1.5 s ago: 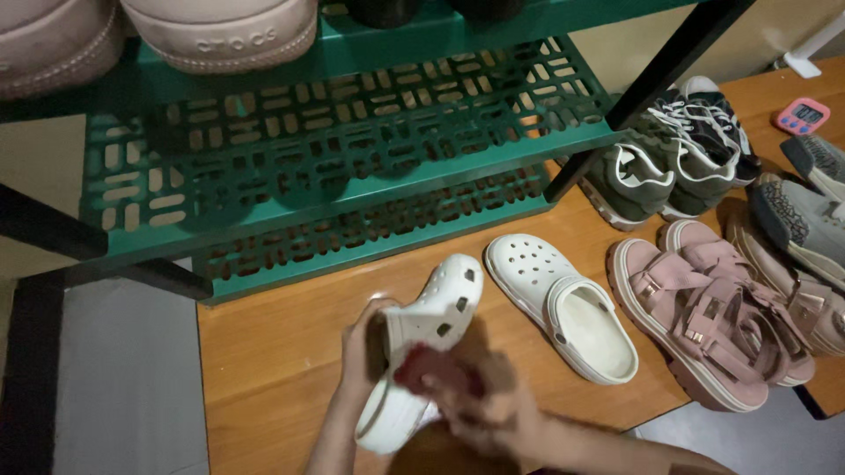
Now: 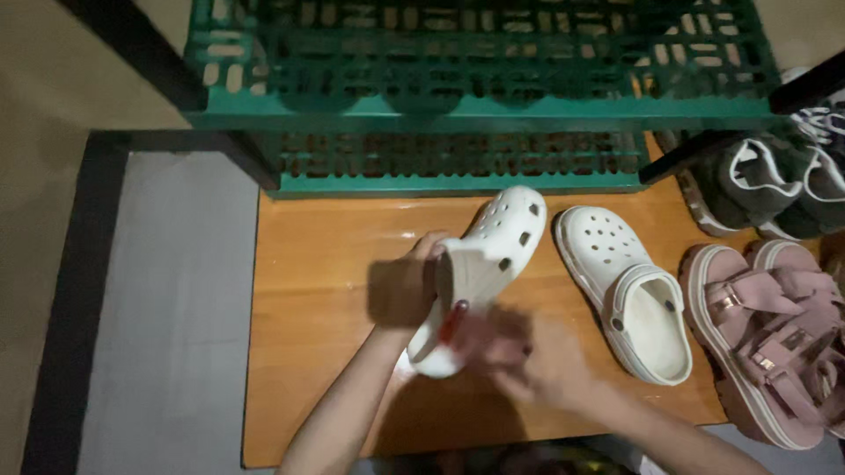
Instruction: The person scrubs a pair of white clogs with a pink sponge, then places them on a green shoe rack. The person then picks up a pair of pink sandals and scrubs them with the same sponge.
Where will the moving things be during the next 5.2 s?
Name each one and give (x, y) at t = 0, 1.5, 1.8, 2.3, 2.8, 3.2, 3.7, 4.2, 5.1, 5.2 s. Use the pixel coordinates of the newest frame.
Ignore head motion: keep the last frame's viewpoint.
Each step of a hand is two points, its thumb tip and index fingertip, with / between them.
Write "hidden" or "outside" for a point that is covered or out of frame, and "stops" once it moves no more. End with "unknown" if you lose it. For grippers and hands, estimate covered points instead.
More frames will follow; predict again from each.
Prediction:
white clog: (478, 274) (477, 294) (472, 289) (469, 295) (490, 361) (450, 311) (434, 312) (457, 305) (469, 316) (473, 314)
pink scrub brush: (483, 338) (555, 251) (513, 319) (559, 279) (506, 300) (563, 304) (540, 279) (546, 281) (524, 282) (530, 273)
left hand: (436, 254)/(444, 242) (472, 364)/(419, 282) (471, 351)/(403, 296) (452, 363)/(413, 314) (446, 376)/(479, 371) (416, 342)/(436, 324) (402, 323)/(433, 313) (418, 376)/(427, 349) (454, 367)/(463, 344) (456, 371)/(472, 345)
right hand: (503, 374)/(486, 359) (545, 278)/(567, 234) (502, 338)/(540, 280) (552, 298)/(569, 249) (524, 302)/(503, 275) (570, 322)/(566, 280) (533, 310)/(521, 268) (552, 281)/(557, 247) (536, 318)/(534, 282) (542, 318)/(542, 264)

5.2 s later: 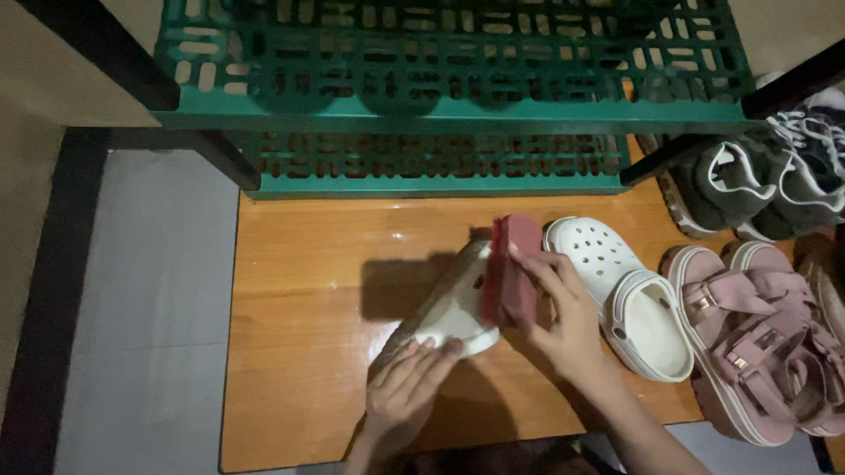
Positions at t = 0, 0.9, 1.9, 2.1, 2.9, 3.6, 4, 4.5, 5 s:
white clog: (453, 311) (454, 296) (451, 305) (457, 302) (456, 300) (447, 304) (448, 301) (427, 288) (444, 287)
pink scrub brush: (511, 270) (469, 314) (499, 279) (523, 234) (515, 230) (493, 249) (492, 255) (479, 285) (493, 273)
left hand: (435, 368)/(451, 343) (448, 364)/(461, 343) (443, 367)/(454, 352) (441, 369)/(455, 354) (436, 363)/(446, 358) (427, 358)/(434, 354) (425, 353)/(404, 334) (375, 310)/(347, 279) (442, 357)/(404, 279)
right hand: (522, 316)/(523, 261) (500, 351)/(468, 322) (504, 313)/(509, 271) (532, 253)/(531, 222) (528, 243)/(523, 219) (497, 290)/(495, 260) (501, 293)/(490, 271) (489, 308)/(478, 280) (494, 302)/(483, 268)

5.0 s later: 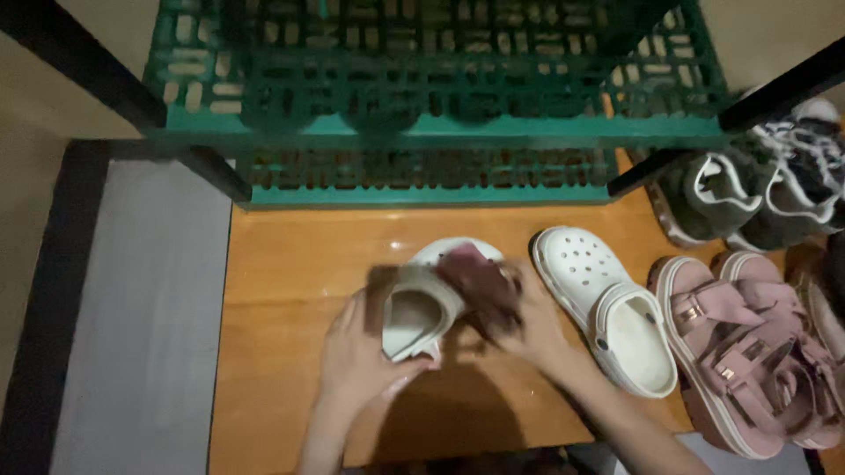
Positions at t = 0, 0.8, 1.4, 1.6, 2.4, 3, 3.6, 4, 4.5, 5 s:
white clog: (430, 298) (439, 293) (442, 311) (442, 319) (440, 321) (440, 321) (452, 304) (460, 311) (474, 344) (469, 351)
pink scrub brush: (478, 284) (505, 277) (507, 283) (454, 255) (447, 282) (470, 305) (508, 325) (517, 317) (508, 300) (512, 264)
left hand: (429, 367)/(390, 290) (438, 358)/(394, 286) (436, 373)/(421, 300) (435, 363)/(413, 293) (450, 366)/(403, 287) (446, 374)/(363, 287) (486, 395)/(425, 338) (450, 399)/(434, 336) (457, 426)/(439, 354) (476, 436)/(443, 374)
right hand: (479, 313)/(468, 279) (511, 313)/(504, 281) (507, 321)/(505, 300) (461, 285)/(444, 261) (468, 305)/(446, 278) (473, 343)/(459, 310) (495, 357)/(503, 329) (519, 336)/(520, 300) (523, 326)/(499, 306) (532, 306)/(521, 292)

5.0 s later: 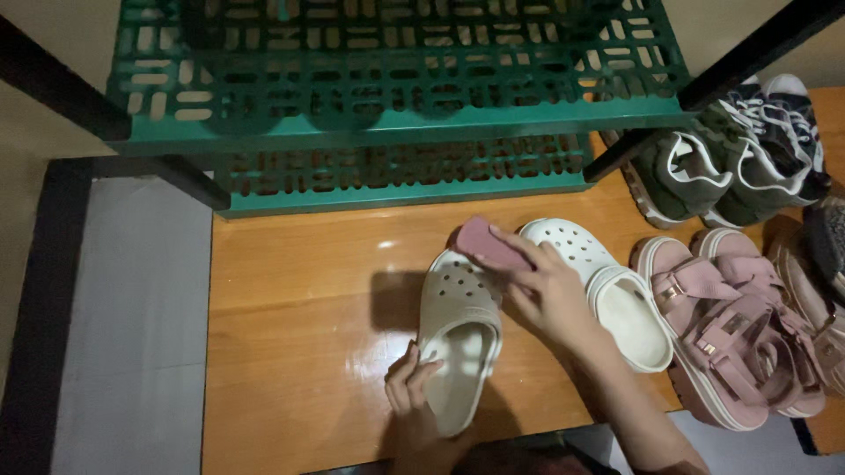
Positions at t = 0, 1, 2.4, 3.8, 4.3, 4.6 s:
white clog: (458, 336) (495, 291) (443, 236) (442, 234) (453, 255) (463, 259)
pink scrub brush: (495, 248) (559, 367) (538, 234) (520, 253) (547, 235) (516, 269)
left hand: (470, 419)/(433, 360) (521, 303)/(532, 249) (464, 364)/(428, 298) (368, 254)/(364, 232) (440, 295)/(417, 242) (447, 316)/(420, 247)
right hand: (517, 288)/(506, 275) (573, 394)/(576, 363) (527, 270)/(529, 240) (505, 297)/(504, 259) (540, 266)/(546, 225) (508, 302)/(520, 257)

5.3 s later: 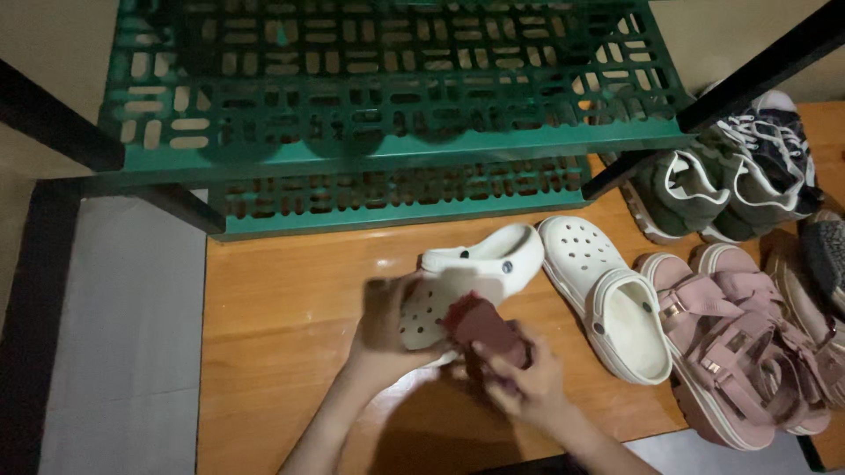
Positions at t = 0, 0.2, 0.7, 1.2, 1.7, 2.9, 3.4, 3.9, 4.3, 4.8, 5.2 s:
white clog: (466, 284) (463, 292) (473, 289) (497, 296) (519, 337) (468, 330) (470, 334) (479, 331) (510, 308) (459, 300) (458, 300)
white clog: (606, 297) (606, 297) (606, 297) (606, 297) (606, 297) (606, 297) (606, 297) (606, 297) (595, 302) (523, 330) (533, 335)
pink scrub brush: (486, 334) (551, 265) (571, 253) (605, 272) (630, 279) (510, 322) (510, 327) (644, 252) (645, 269) (576, 329) (568, 285)
left hand: (449, 343)/(421, 274) (444, 349)/(422, 277) (443, 352)/(422, 276) (472, 372)/(443, 305) (466, 394)/(451, 345) (424, 382)/(441, 303) (436, 382)/(453, 302) (436, 363)/(412, 308) (507, 344)/(495, 279) (435, 294)/(440, 240) (502, 366)/(476, 321)
right hand: (490, 357)/(483, 335) (539, 298)/(555, 259) (560, 282)/(577, 245) (591, 291)/(629, 255) (652, 301)/(629, 265) (534, 358)/(536, 347) (535, 367)/(539, 357) (658, 282)/(658, 238) (656, 292)/(642, 262) (580, 357)/(579, 322) (570, 326)/(572, 278)

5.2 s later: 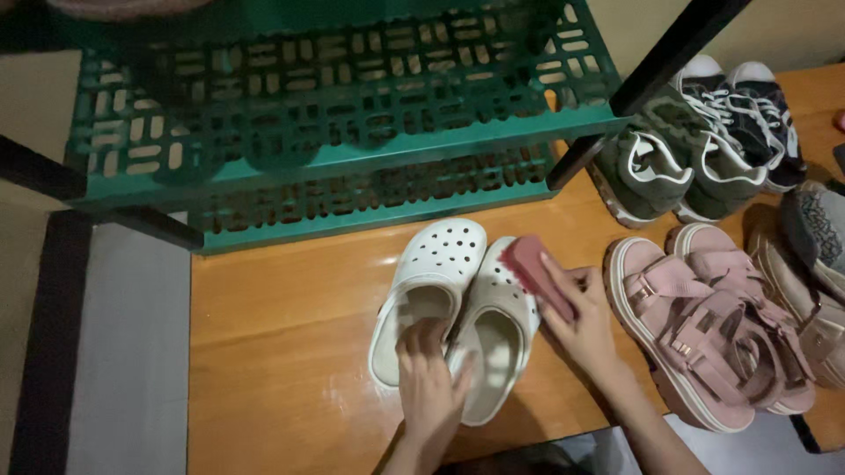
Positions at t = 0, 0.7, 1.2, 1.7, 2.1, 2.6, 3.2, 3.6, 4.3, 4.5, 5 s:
white clog: (425, 298) (412, 301) (406, 303) (407, 302) (413, 299) (415, 302) (406, 300) (413, 301) (407, 293) stops
white clog: (494, 329) (476, 342) (467, 339) (463, 341) (466, 333) (467, 336) (465, 338) (467, 333) (458, 331) (460, 326) (462, 333)
pink scrub brush: (539, 277) (461, 261) (432, 254) (490, 256) (536, 303) (522, 334) (441, 245) (505, 251) (458, 254) (523, 302) (428, 254)
left hand: (472, 361)/(443, 318) (453, 356)/(428, 323) (443, 348)/(426, 324) (440, 344)/(426, 322) (439, 343)/(427, 324) (439, 345)/(428, 327) (440, 343)/(430, 320) (442, 345)/(431, 323) (436, 342)/(427, 317) stops
right hand: (544, 319)/(541, 270) (483, 283)/(462, 243) (448, 279)/(432, 241) (500, 292)/(487, 248) (533, 332)/(547, 288) (527, 344)/(529, 294) (455, 275)/(438, 237) (515, 278)/(498, 243) (472, 287)/(448, 245) (527, 332)/(509, 285) (435, 270)/(413, 239)

